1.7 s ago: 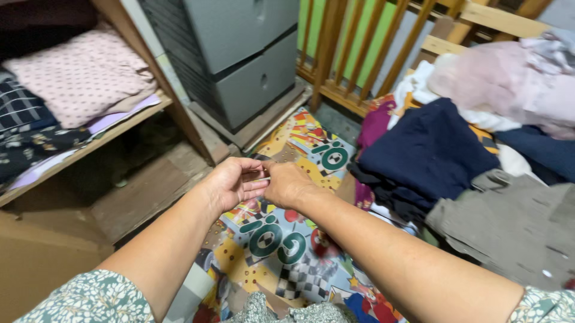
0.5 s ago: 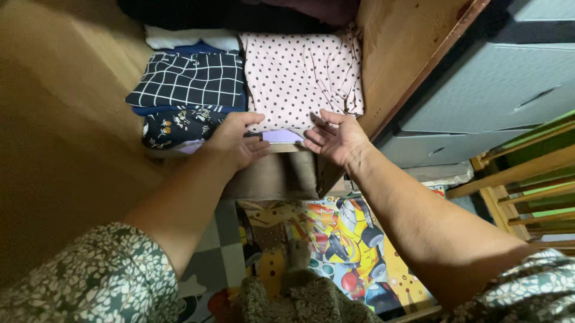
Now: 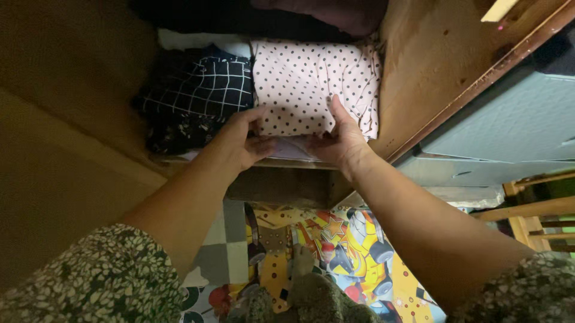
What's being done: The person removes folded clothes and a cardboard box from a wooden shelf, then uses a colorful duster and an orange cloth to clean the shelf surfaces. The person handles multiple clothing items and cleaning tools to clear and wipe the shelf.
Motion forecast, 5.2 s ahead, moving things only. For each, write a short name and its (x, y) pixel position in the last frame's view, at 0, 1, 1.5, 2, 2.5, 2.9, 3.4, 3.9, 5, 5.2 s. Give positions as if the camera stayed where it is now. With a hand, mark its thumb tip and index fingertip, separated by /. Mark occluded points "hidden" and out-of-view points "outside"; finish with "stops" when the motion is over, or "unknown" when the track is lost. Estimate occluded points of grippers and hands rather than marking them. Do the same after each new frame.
pink polka-dot garment: (313, 88) (402, 202) outside outside outside outside outside stops
left hand: (262, 108)/(263, 124) (288, 136)/(306, 133) (400, 315)/(417, 287) outside outside outside outside outside (287, 163)/(295, 164) (289, 151)/(298, 153)
right hand: (334, 98)/(309, 113) (374, 186)/(368, 178) outside outside outside outside outside outside (375, 155)/(365, 160) (361, 131)/(353, 133)

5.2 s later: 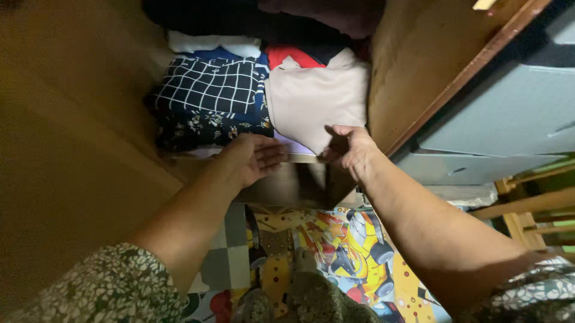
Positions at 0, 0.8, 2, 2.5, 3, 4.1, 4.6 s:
beige folded garment: (318, 103) (307, 126) outside hidden outside stops
left hand: (267, 139)/(276, 143) (256, 121)/(279, 119) outside outside outside (313, 231)/(325, 235) (233, 163)/(247, 164)
right hand: (334, 124)/(328, 128) (320, 146)/(306, 131) outside unknown

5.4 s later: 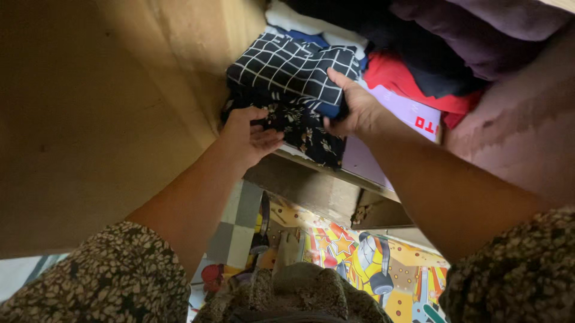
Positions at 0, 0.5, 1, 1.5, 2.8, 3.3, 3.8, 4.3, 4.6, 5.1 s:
stack of black checked and floral clothes: (292, 85) (289, 85) (295, 102) (324, 164) outside outside outside outside outside outside
left hand: (263, 112)/(260, 127) (259, 115)/(266, 129) (256, 114)/(272, 127) (234, 145)/(273, 131) outside outside outside outside outside outside
right hand: (328, 70)/(323, 84) (317, 91)/(316, 101) (325, 108)/(309, 109) (363, 184)/(346, 171) outside outside outside outside outside outside

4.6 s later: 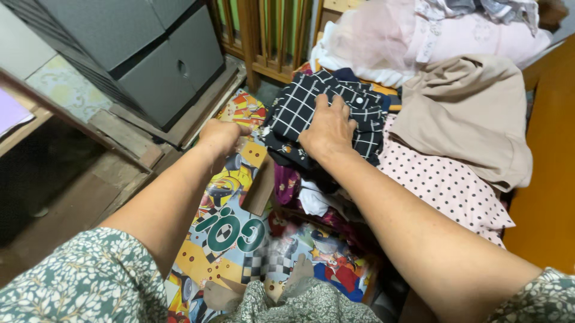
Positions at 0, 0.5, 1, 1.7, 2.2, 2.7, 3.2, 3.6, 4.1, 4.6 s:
stack of black checked and floral clothes: (325, 118) (288, 166) stops
left hand: (249, 130)/(243, 135) (144, 183)/(151, 185) outside outside outside outside outside outside outside outside
right hand: (309, 135)/(320, 101) (158, 187)/(166, 178) (12, 197)/(18, 193) outside outside outside outside outside outside outside

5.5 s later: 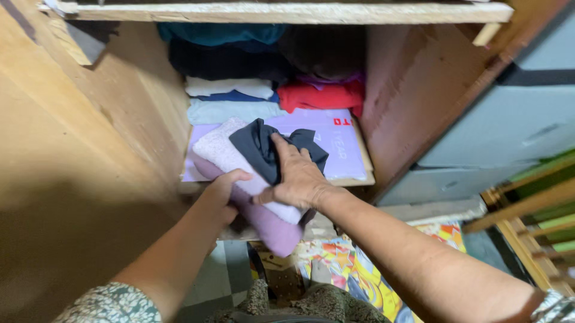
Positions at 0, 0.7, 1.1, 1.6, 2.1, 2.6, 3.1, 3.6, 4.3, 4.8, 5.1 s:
folded pink towel and mauve cloth: (247, 184) (454, 273) outside outside outside outside outside hidden hidden hidden hidden
dark gray garment: (274, 148) (492, 228) outside outside outside outside outside hidden hidden hidden hidden
left hand: (248, 177)/(255, 176) (426, 247)/(435, 236) outside outside outside outside (369, 247)/(374, 251) (298, 200)/(306, 202) (250, 139)/(260, 141) (206, 119)/(219, 120) (169, 103)/(186, 105)
right hand: (255, 203)/(276, 136) (459, 278)/(497, 238) outside outside outside outside (405, 314)/(401, 282) (332, 260)/(328, 240) (298, 190)/(297, 179) (262, 160)/(263, 155) (231, 97)/(237, 109)

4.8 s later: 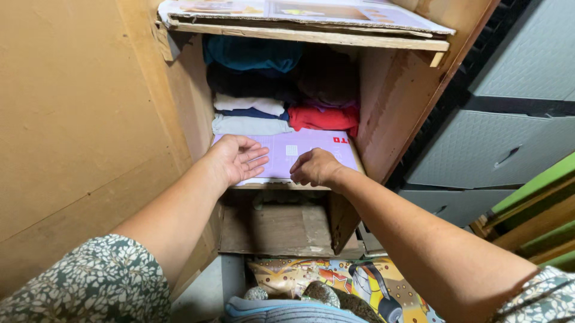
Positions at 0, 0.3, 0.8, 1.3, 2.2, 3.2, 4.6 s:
teal folded garment: (253, 53) (253, 53) hidden hidden (216, 65) (246, 120) (270, 141)
left hand: (251, 146)/(259, 149) (223, 133)/(233, 136) (190, 67)/(202, 76) (118, 24)/(132, 24) (199, 54)/(197, 55) (244, 131)/(239, 138) (235, 156)/(256, 152)
right hand: (293, 182)/(293, 179) (273, 130)/(274, 141) (270, 66)/(263, 80) (242, 77)/(235, 86) (247, 53)/(240, 66) (255, 163)/(269, 119) (260, 164)/(259, 147)

